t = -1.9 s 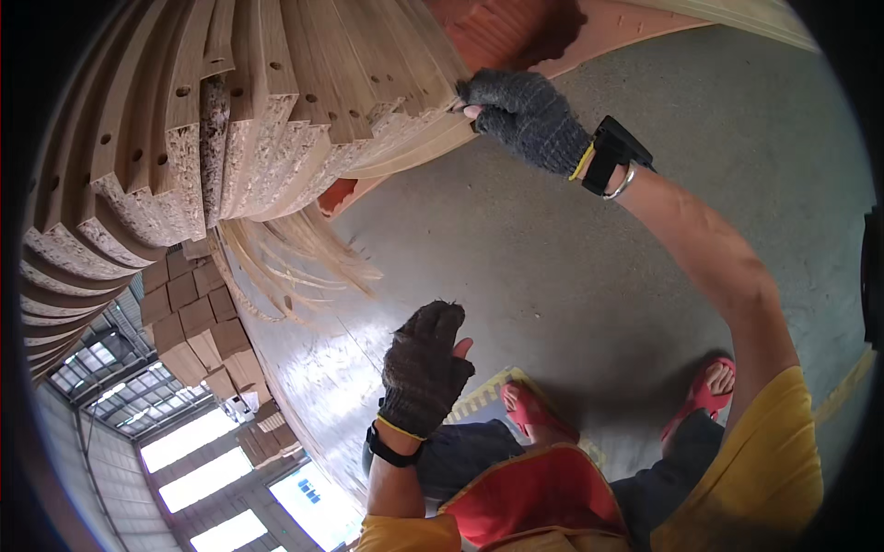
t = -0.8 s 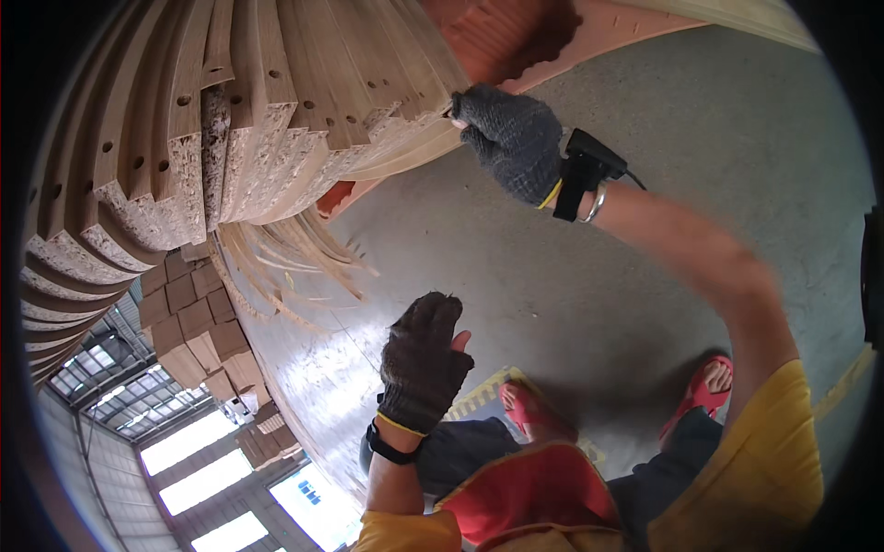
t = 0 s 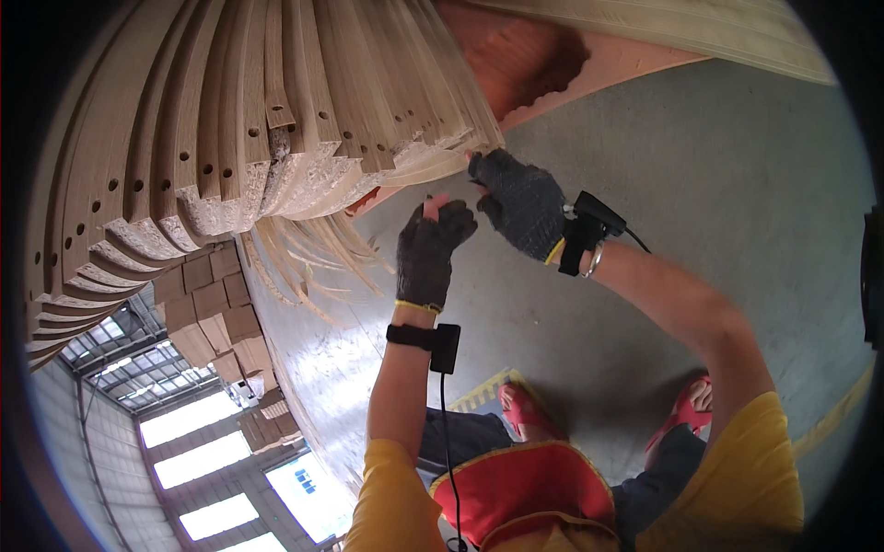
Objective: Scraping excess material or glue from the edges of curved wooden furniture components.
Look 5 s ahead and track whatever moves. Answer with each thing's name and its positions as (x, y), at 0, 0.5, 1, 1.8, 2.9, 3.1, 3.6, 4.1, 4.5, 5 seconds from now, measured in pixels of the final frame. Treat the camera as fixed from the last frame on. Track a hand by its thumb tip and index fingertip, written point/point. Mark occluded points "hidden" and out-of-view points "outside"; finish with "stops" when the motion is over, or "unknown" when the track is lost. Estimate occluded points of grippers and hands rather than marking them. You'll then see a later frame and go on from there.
small metal scraper blade: (470, 157) (486, 139) (502, 121) (476, 132) (471, 126) (469, 126) (466, 132) (469, 133) (469, 135) (461, 135)
thin wood-grain edge strip: hidden (455, 161) (338, 269) hidden hidden hidden hidden hidden hidden hidden
left hand: (429, 204)/(451, 197) (454, 159)/(460, 172) (342, 327)/(340, 328) (505, 315)/(503, 288) (476, 337)/(472, 312) (481, 336)/(471, 310) (484, 327)/(476, 302) (487, 323)/(483, 302) (488, 327)/(485, 305) (479, 328)/(480, 310)
right hand: (487, 194)/(471, 152) (489, 212)/(472, 172) (512, 129)/(503, 110) (494, 133)/(493, 127) (486, 117)/(478, 112) (487, 122)/(482, 120) (485, 131)/(485, 124) stops

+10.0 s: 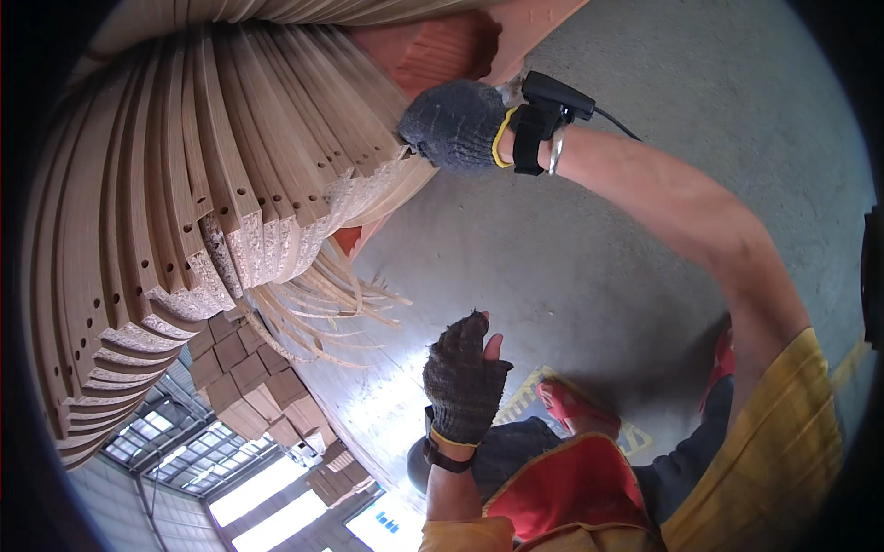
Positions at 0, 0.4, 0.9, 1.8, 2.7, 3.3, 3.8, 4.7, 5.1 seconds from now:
small metal scraper blade: (406, 152) (418, 146) (419, 145) (424, 145) (446, 253) (445, 143) (447, 178) (472, 202) (461, 150)
thin wood-grain edge strip: hidden hidden hidden hidden hidden hidden hidden (426, 167) (441, 151)
left hand: (498, 336)/(492, 314) (506, 329)/(494, 309) (503, 335)/(494, 314) (512, 310)/(504, 289) (455, 369)/(445, 349) (319, 350)/(345, 325) (384, 295)/(388, 286) (427, 172)/(437, 181) (437, 153)/(440, 168)
right hand: (434, 138)/(429, 130) (438, 136)/(432, 126) (438, 139)/(436, 130) (436, 136)/(442, 128) (478, 234)/(478, 230) (477, 175)/(452, 139) (465, 207)/(436, 162) (487, 213)/(443, 164) (474, 181)/(465, 149)

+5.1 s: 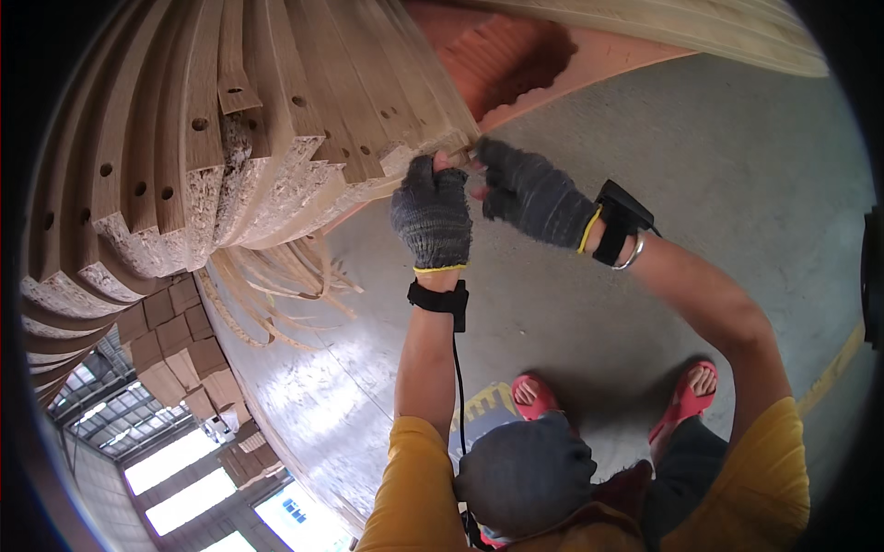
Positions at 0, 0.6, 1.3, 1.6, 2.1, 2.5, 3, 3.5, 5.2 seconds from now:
small metal scraper blade: (470, 160) (504, 144) (468, 145) (464, 145) (460, 139) (445, 210) (466, 170) hidden (467, 169)
thin wood-grain edge strip: (445, 156) (305, 294) hidden hidden hidden hidden hidden hidden hidden
thin wood-grain edge strip: hidden hidden hidden hidden hidden hidden (409, 191) (389, 220) hidden
left hand: (442, 157)/(437, 174) (325, 353)/(319, 355) (500, 384)/(492, 367) (500, 381)/(494, 366) (500, 373)/(492, 361) (479, 342)/(473, 331) (388, 320)/(391, 312) (390, 226)/(413, 226) (501, 317)/(506, 306)
right hand: (477, 196)/(472, 160) (507, 159)/(498, 138) (482, 150)/(474, 137) (481, 145)/(469, 134) (475, 143)/(460, 130) (468, 215)/(453, 200) (473, 199)/(471, 174) (448, 257)/(447, 244) (479, 186)/(470, 162)

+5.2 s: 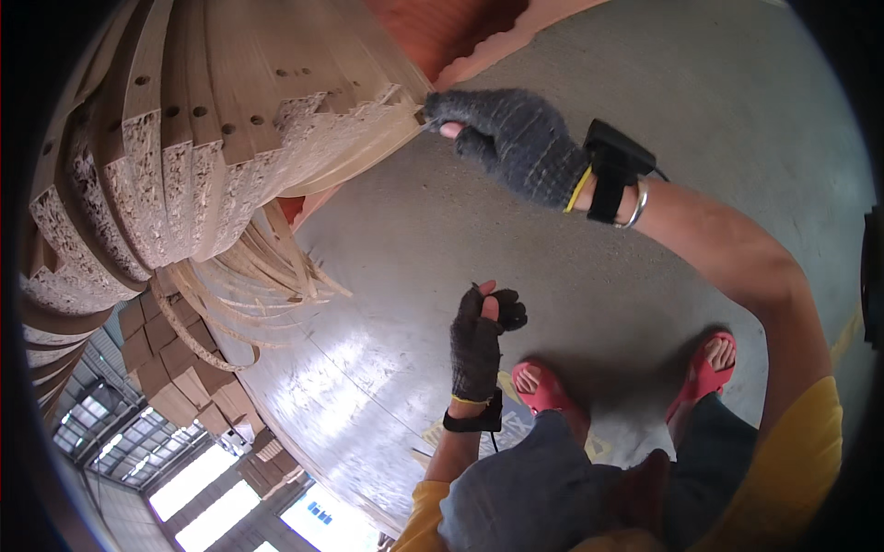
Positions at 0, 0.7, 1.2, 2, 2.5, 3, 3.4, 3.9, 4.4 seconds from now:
small metal scraper blade: (427, 126) (427, 115) (427, 116) (426, 115) (443, 176) (425, 114) (424, 115) (411, 111) (421, 111)
left hand: (490, 297)/(496, 284) (491, 301)/(495, 289) (489, 298)/(494, 287) (484, 291)/(486, 280) (404, 290)/(408, 275) (429, 296)/(430, 283) (430, 296)/(432, 284) (438, 289)/(439, 275) (428, 316)/(427, 302)
right hand: (442, 143)/(429, 117) (445, 121)/(435, 105) (449, 122)/(432, 109) (450, 117)/(431, 106) (469, 193)/(452, 171) (448, 120)/(429, 104) (444, 119)/(429, 108) (437, 117)/(426, 106) (439, 123)/(439, 113)

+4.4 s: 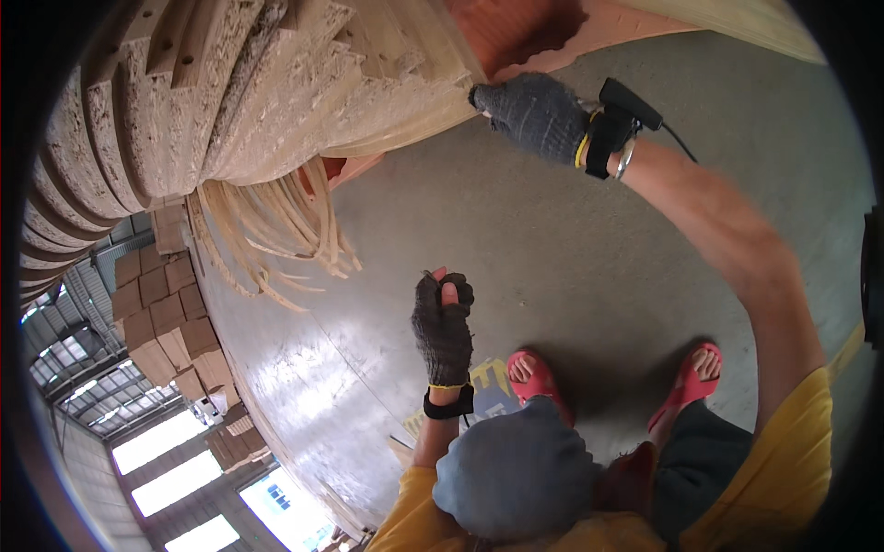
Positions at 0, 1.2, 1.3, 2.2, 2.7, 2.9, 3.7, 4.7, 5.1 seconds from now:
small metal scraper blade: (474, 103) (633, 211) (629, 214) (493, 111) (490, 110) (492, 108) hidden (492, 113) (493, 115)
left hand: (447, 282)/(447, 272) (469, 117)/(476, 129) (472, 120)/(477, 131) (491, 260)/(489, 251) (481, 258)/(482, 248) (485, 258)/(486, 248) (453, 165)/(457, 176) (444, 177)/(427, 145) (447, 183)/(428, 143)
right hand: (487, 117)/(489, 108) (645, 216)/(642, 211) (638, 217)/(635, 207) (512, 118)/(503, 104) (509, 117)/(502, 106) (513, 116)/(504, 104) (595, 228)/(582, 228) (513, 126)/(499, 108) (511, 123)/(500, 105)

